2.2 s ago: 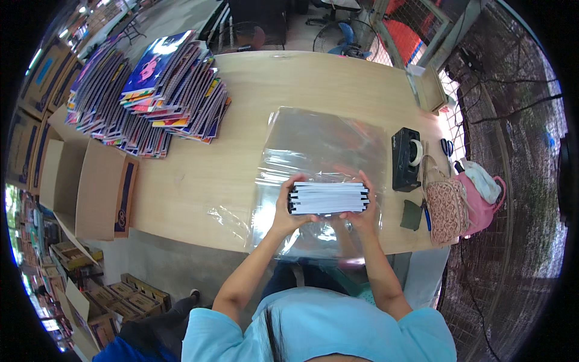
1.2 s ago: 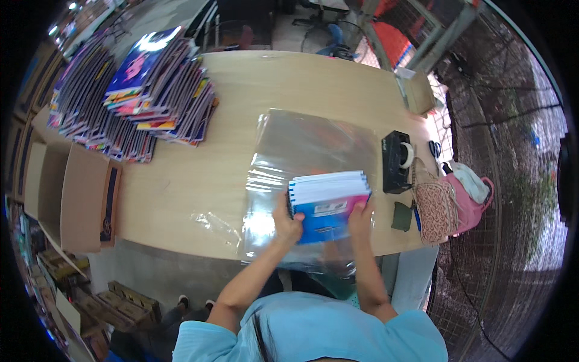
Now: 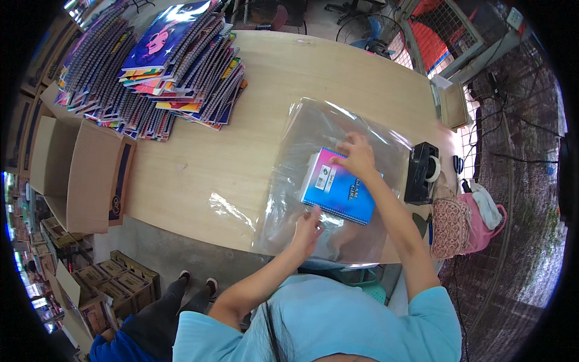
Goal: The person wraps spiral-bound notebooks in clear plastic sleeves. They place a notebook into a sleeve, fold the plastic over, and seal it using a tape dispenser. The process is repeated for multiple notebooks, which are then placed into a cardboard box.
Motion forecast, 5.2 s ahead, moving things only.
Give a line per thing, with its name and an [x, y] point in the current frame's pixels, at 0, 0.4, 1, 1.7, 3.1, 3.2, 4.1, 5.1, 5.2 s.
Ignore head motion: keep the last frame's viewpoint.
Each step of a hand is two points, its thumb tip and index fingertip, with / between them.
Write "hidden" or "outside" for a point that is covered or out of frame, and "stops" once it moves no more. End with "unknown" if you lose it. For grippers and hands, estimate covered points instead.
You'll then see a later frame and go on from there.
clear plastic wrapping sheet: [330, 181] [330, 189] [333, 194] [333, 197] [338, 182] stops
left hand: [315, 207]/[316, 208] [309, 248]/[312, 246] [318, 237]/[317, 235] [330, 246]/[333, 242] [343, 241]/[355, 215] [341, 243]/[354, 218] [342, 244]/[355, 223] [346, 234]/[356, 209] [344, 236]/[355, 211]
right hand: [330, 159]/[343, 149] [338, 246]/[343, 238] [338, 255]/[340, 247] [329, 249]/[341, 232] [334, 149]/[344, 157] [333, 151]/[343, 158] [354, 134]/[357, 129] [354, 169]/[350, 166] [347, 183]/[343, 180]

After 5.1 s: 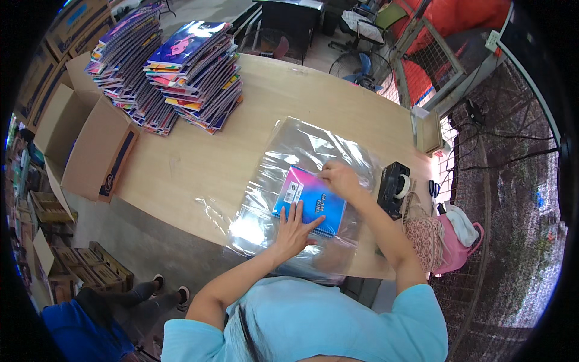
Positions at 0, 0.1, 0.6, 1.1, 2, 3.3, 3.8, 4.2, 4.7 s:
stack of spiral notebooks with blue-pink back cover: [310, 201] [308, 200] [312, 199] [314, 198] [315, 203] [315, 201] [311, 203] [322, 209] [320, 214]
clear plastic wrapping sheet: [310, 195] [308, 194] [312, 197] [314, 198] [314, 203] [315, 201] [311, 203] [322, 209] [320, 213]
left hand: [314, 241]/[324, 216] [312, 244]/[323, 219] [306, 224]/[308, 208] [310, 220]/[313, 197] [289, 222]/[303, 201] [296, 225]/[305, 201] [277, 227]/[280, 226] [313, 247]/[282, 205] [310, 236]/[289, 212]
right hand: [324, 180]/[322, 177] [318, 193]/[314, 189] [310, 203]/[310, 204] [306, 207]/[308, 201] [401, 208]/[403, 211] [311, 208]/[343, 189] [308, 182]/[329, 156] [330, 217]/[347, 194] [313, 242]/[331, 220]

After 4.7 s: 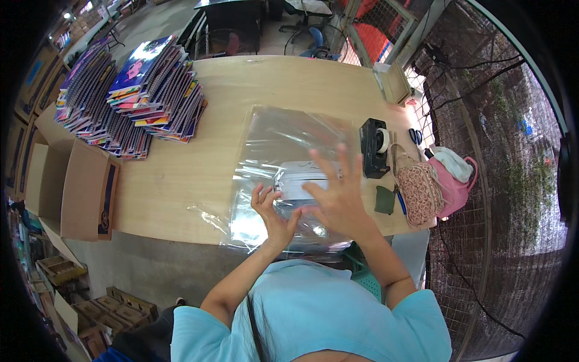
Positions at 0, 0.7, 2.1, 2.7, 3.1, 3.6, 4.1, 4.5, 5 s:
left hand: [303, 209]/[276, 191] [271, 228]/[307, 194] [292, 225]/[310, 194] [284, 226]/[304, 195] [285, 226]/[306, 192] [295, 212]/[309, 175] [311, 163]/[317, 123] [315, 184]/[307, 154] [301, 208]/[293, 174]
right hand: [305, 212]/[316, 184] [356, 188]/[349, 182] [299, 163]/[313, 139] [387, 159]/[386, 162] [373, 175]/[370, 168] [313, 181]/[316, 131] [376, 193]/[396, 164] [328, 198]/[345, 174] [322, 194]/[330, 186]

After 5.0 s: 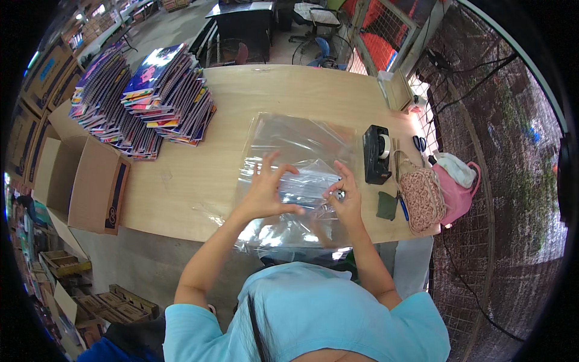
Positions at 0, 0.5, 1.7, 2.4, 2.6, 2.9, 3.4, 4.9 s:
stack of spiral notebooks with blue-pink back cover: [308, 190] [310, 189] [310, 188] [310, 181] [312, 182] [310, 182] [313, 178] [309, 192]
clear plastic wrapping sheet: [308, 190] [310, 186] [310, 188] [310, 181] [312, 182] [310, 182] [313, 178] [309, 192]
left hand: [300, 208]/[293, 175] [303, 188]/[291, 166] [299, 200]/[307, 170] [299, 196]/[305, 168] [302, 196]/[309, 167] [300, 198]/[307, 167] [325, 192]/[313, 163] [295, 222]/[289, 196]
right hand: [321, 197]/[330, 189] [323, 185]/[329, 171] [316, 209]/[310, 207] [386, 170]/[386, 172] [383, 185]/[380, 188] [336, 199]/[335, 204] [291, 221]/[296, 216] [330, 188]/[338, 171]

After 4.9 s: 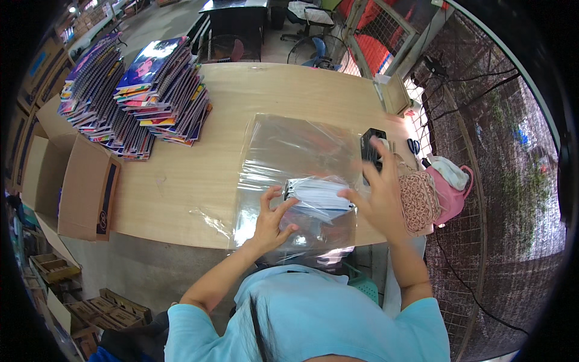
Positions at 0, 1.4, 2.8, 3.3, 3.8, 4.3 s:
clear plastic wrapping sheet: [318, 196] [318, 200] [321, 200] [317, 201] [321, 200] [325, 187]
left hand: [303, 227]/[296, 200] [288, 260]/[310, 241] [287, 237]/[321, 211] [316, 226]/[332, 200] [304, 221]/[306, 174] [309, 187]/[300, 187]
right hand: [341, 193]/[349, 176] [316, 201]/[339, 146] [368, 183]/[368, 179] [327, 195]/[355, 151] [353, 219]/[368, 196] [340, 182]/[347, 186]

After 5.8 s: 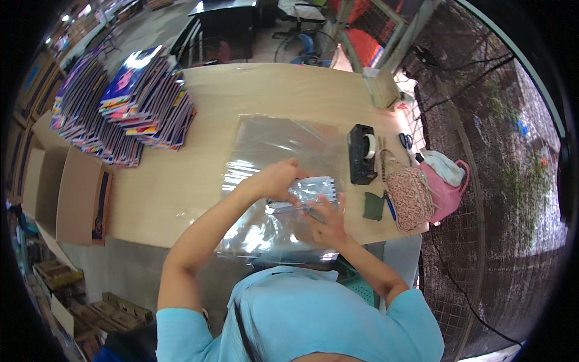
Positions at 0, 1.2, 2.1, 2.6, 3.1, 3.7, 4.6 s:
stack of spiral notebooks with blue-pink back cover: [303, 194] [303, 185] [101, 115] [72, 173] [81, 172] [50, 181] [50, 181]
clear plastic wrapping sheet: [303, 194] [303, 185] [101, 115] [72, 173] [81, 172] [50, 181] [50, 181]
stack of spiral notebooks with purple cover: [133, 78] [133, 78] [133, 78] [133, 78] [133, 78] [133, 78] [155, 72]
left hand: [294, 204]/[306, 177] [297, 204]/[304, 170] [77, 233]/[53, 231] [76, 227]/[69, 229] [78, 233]/[73, 236] [95, 98]/[97, 88] [145, 64]/[147, 71]
right hand: [313, 221]/[304, 210] [300, 204]/[303, 211] [72, 156]/[78, 101] [65, 171]/[52, 165] [84, 204]/[71, 187] [146, 59]/[172, 48] [165, 62]/[167, 68]

